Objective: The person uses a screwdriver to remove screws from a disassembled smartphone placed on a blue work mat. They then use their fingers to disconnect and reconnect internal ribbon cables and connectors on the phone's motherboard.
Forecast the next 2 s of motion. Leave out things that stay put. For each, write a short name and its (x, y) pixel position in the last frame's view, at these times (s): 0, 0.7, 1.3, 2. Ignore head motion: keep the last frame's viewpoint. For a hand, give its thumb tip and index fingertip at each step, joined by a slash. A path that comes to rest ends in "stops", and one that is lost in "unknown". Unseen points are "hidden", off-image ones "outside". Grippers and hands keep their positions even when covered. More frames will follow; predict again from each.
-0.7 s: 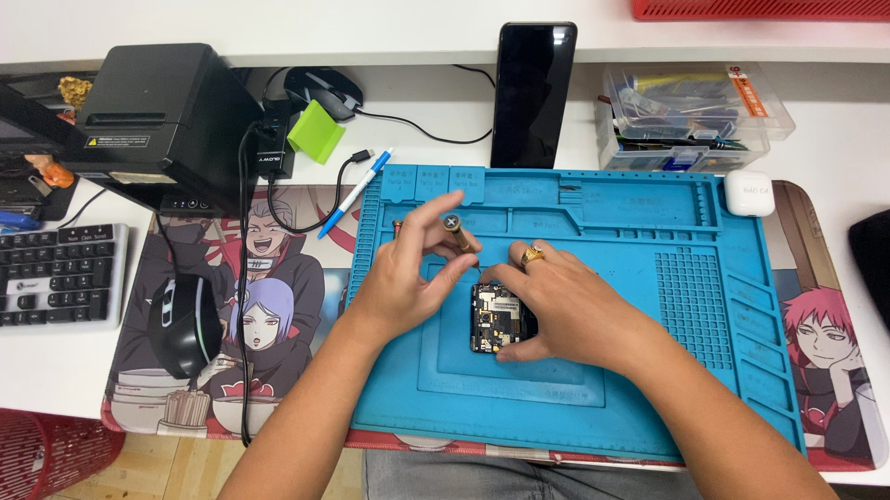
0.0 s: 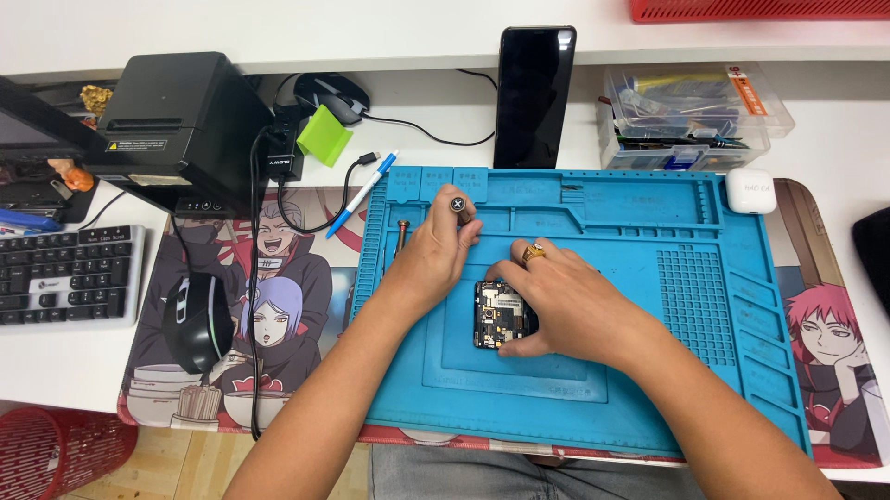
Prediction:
bronze precision screwdriver with silver cap: (460, 217) (475, 259) (489, 275) (487, 268)
left hand: (476, 219)/(472, 215) (483, 270)/(483, 227) (493, 286)/(514, 253) (490, 279)/(505, 247)
right hand: (503, 355)/(502, 282) (510, 352)/(521, 287) stops

